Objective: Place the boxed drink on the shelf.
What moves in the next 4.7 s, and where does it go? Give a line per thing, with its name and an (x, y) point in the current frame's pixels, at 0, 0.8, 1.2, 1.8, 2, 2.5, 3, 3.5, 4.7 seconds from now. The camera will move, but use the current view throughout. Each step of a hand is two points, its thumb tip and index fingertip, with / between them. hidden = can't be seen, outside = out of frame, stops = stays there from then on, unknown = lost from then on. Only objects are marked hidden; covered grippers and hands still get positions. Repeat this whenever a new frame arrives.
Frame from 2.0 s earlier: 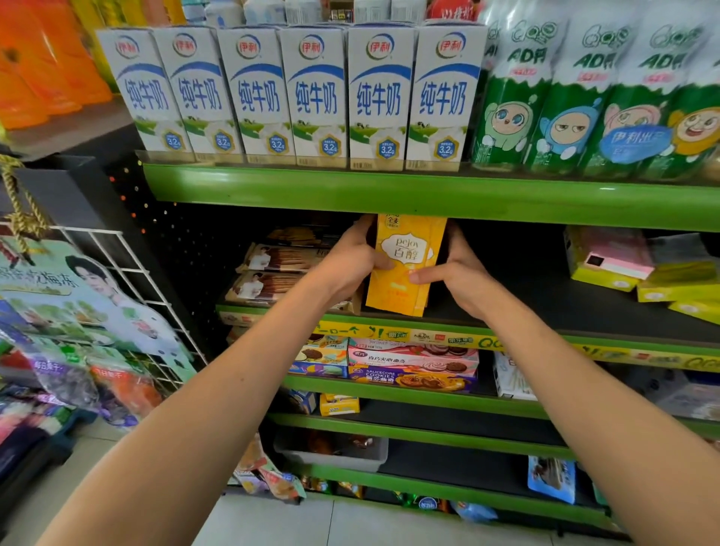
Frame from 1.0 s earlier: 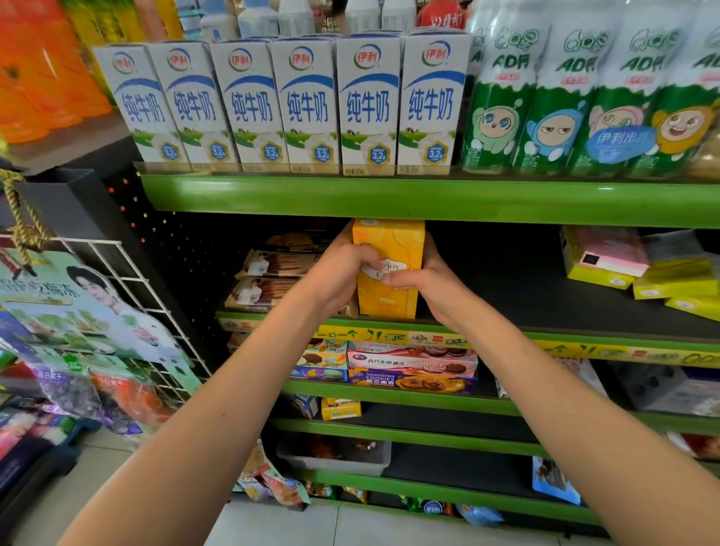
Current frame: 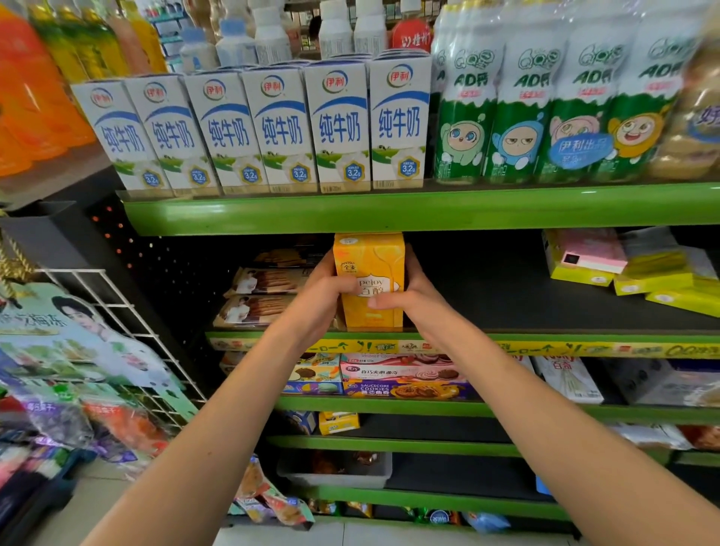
stack of orange-yellow Pejoy boxes: (371, 281) (371, 282) (408, 270) (431, 267) (430, 268) (415, 277) (414, 281) (411, 281) (372, 285)
left hand: (359, 293)/(367, 255) (364, 293)/(367, 256) (377, 241)/(380, 238) (406, 246)/(397, 248) (417, 232)/(419, 240) (408, 253)/(411, 237) (423, 287)/(399, 243) (419, 278)/(399, 249) (356, 243)/(357, 240)
right hand: (362, 308)/(394, 248) (366, 304)/(395, 247) (412, 247)/(412, 245) (443, 236)/(439, 245) (438, 235)/(434, 243) (410, 276)/(419, 241) (410, 310)/(414, 248) (402, 293)/(406, 252) (379, 242)/(376, 266)

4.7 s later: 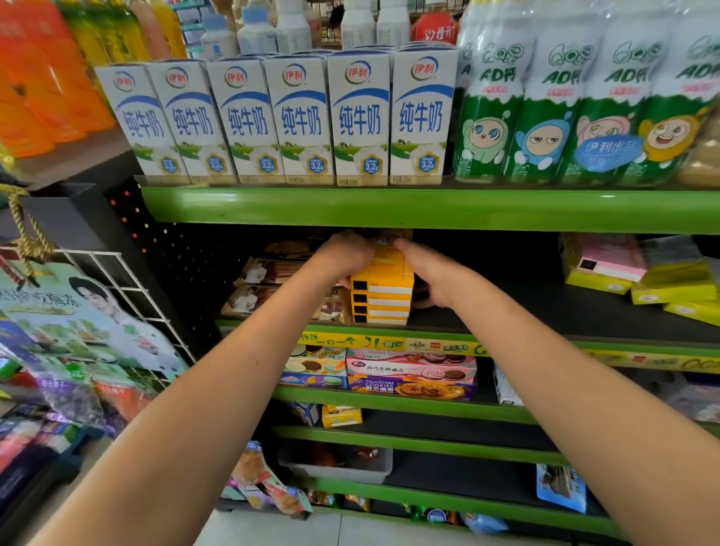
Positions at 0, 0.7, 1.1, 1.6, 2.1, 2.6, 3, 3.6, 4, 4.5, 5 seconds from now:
lime-yellow Pejoy box: (595, 277) (595, 277) (595, 277) (595, 277) (606, 264) (581, 277) (564, 289) (608, 289) (575, 287) (597, 288) (611, 329)
lime-yellow Pejoy box: (672, 271) (672, 271) (672, 271) (706, 277) (701, 276) (714, 279) (672, 297) (678, 292) (645, 289) (678, 293) (699, 326)
pink Pejoy box: (610, 257) (610, 257) (629, 259) (572, 258) (518, 258) stops
left hand: (368, 238)/(369, 235) (539, 278)/(536, 272) (657, 256)/(631, 245) (614, 242)/(574, 219) (628, 281)/(590, 256) (554, 318)/(548, 249) (551, 255)/(533, 226) (622, 294)/(612, 267) (581, 299)/(564, 264) (610, 310)/(585, 270) (627, 361)/(600, 317)
right hand: (392, 238)/(387, 263) (541, 285)/(534, 289) (693, 279)/(682, 261) outside/(718, 275) (711, 292)/(704, 285) outside (692, 254)/(665, 254) (662, 258)/(664, 254) (633, 289)/(631, 269) (676, 297)/(645, 270) (694, 342)/(681, 295)

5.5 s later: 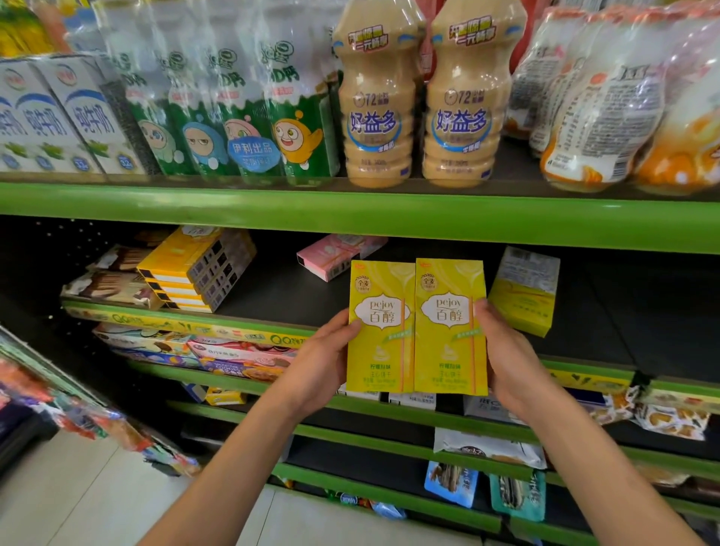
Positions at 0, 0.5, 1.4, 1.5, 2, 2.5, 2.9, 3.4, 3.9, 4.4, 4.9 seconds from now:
stack of orange-yellow Pejoy boxes: (196, 267) (196, 267) (196, 267) (196, 267) (196, 267) (196, 267) (196, 267) (192, 266) (192, 265) (177, 264) (177, 264)
lime-yellow Pejoy box: (380, 326) (379, 325) (370, 323) (370, 316) (364, 302) (262, 266) (249, 267) (250, 272) (253, 269) (240, 263) (240, 263)
lime-yellow Pejoy box: (451, 326) (448, 327) (448, 330) (446, 331) (356, 371) (251, 311) (237, 306) (233, 312) (235, 312) (229, 312) (221, 311)
lime-yellow Pejoy box: (523, 290) (523, 290) (523, 290) (523, 290) (523, 290) (523, 290) (523, 290) (523, 290) (523, 290) (523, 290) (460, 282)
left hand: (363, 322)/(377, 308) (355, 317)/(377, 308) (352, 309)/(373, 308) (350, 301)/(371, 302) (338, 277)/(348, 268) (159, 268)/(170, 247) (126, 247)/(140, 235) (174, 248)/(189, 239) (175, 246)/(188, 239) (267, 276)/(280, 267) (368, 270)/(364, 251)
right hand: (473, 299)/(462, 294) (478, 298)/(455, 304) (466, 309)/(458, 301) (465, 309)/(459, 301) (365, 286)/(364, 278) (263, 245)/(278, 249) (254, 253)/(267, 252) (266, 261)/(284, 252) (274, 255)/(291, 250) (360, 272)/(379, 259) (440, 291)/(462, 259)

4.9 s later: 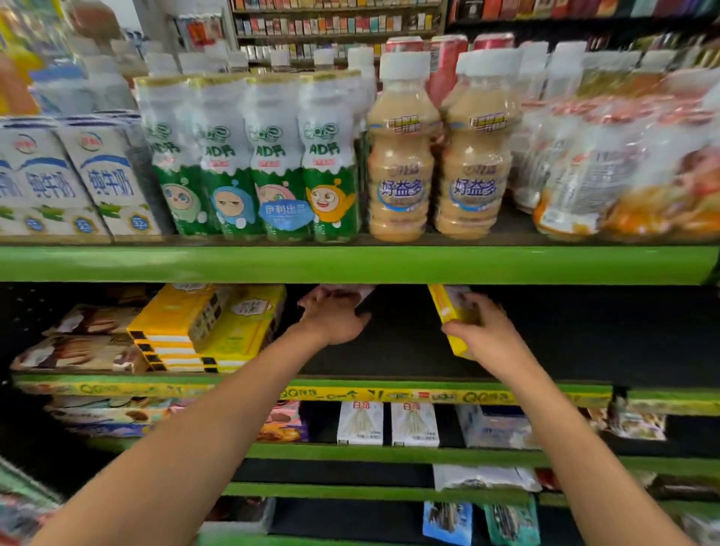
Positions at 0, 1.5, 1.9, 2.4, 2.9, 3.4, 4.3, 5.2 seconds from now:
lime-yellow Pejoy box: (454, 317) (328, 357) (326, 356) (298, 330) (241, 317) stops
pink Pejoy box: (336, 294) (369, 305) (369, 305) (369, 305) (369, 305) (357, 313) (334, 328) (370, 348)
left hand: (367, 312)/(358, 293) (307, 372)/(317, 338) (306, 372)/(316, 338) (265, 326)/(272, 313) (163, 315)/(167, 300) (194, 312)/(203, 297) (309, 313)/(338, 322) (333, 348)/(340, 318)
right hand: (441, 328)/(455, 296) (344, 355)/(336, 341) (343, 354)/(335, 341) (321, 315)/(317, 305) (261, 303)/(279, 292) (318, 302)/(336, 286) (336, 372)/(334, 331) (373, 337)/(365, 312)

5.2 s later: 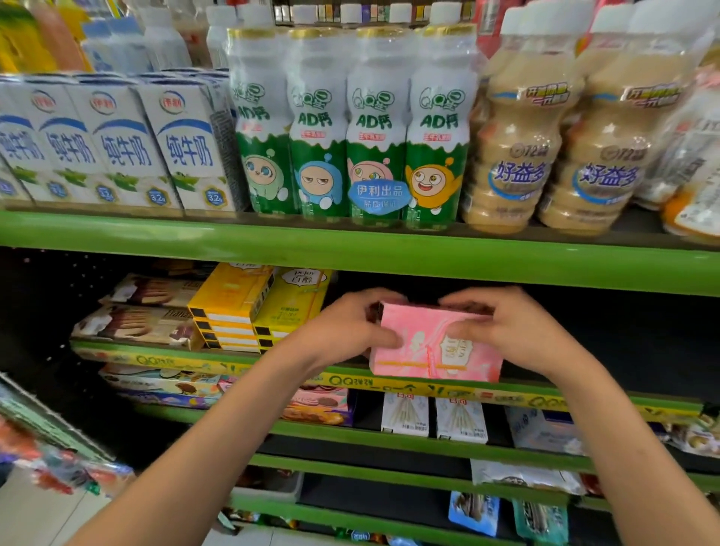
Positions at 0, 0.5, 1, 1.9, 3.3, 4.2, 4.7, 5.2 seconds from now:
stack of orange-yellow Pejoy boxes: (232, 304) (232, 304) (232, 304) (232, 304) (232, 304) (232, 302) (242, 300) (250, 297)
lime-yellow Pejoy box: (278, 341) (278, 341) (278, 341) (278, 341) (278, 341) (281, 344) (295, 345) (306, 346)
lime-yellow Pejoy box: (287, 354) (287, 354) (287, 354) (287, 354) (287, 354) (283, 353) (295, 355) (305, 355)
lime-yellow Pejoy box: (292, 302) (292, 302) (292, 302) (292, 302) (292, 302) (292, 298) (306, 298) (317, 298)
pink Pejoy box: (436, 343) (415, 347) (399, 363) (397, 364) (332, 326) (258, 339) stops
left hand: (400, 341)/(406, 309) (405, 391)/(407, 365) (383, 400)/(400, 363) (372, 398)/(400, 371) (202, 282)/(213, 288) (215, 261)/(228, 264) unknown
right hand: (442, 333)/(437, 305) (438, 320)/(451, 285) (429, 308)/(414, 290) (427, 308)/(414, 295) (361, 315)/(371, 288) (303, 291)/(322, 268) unknown

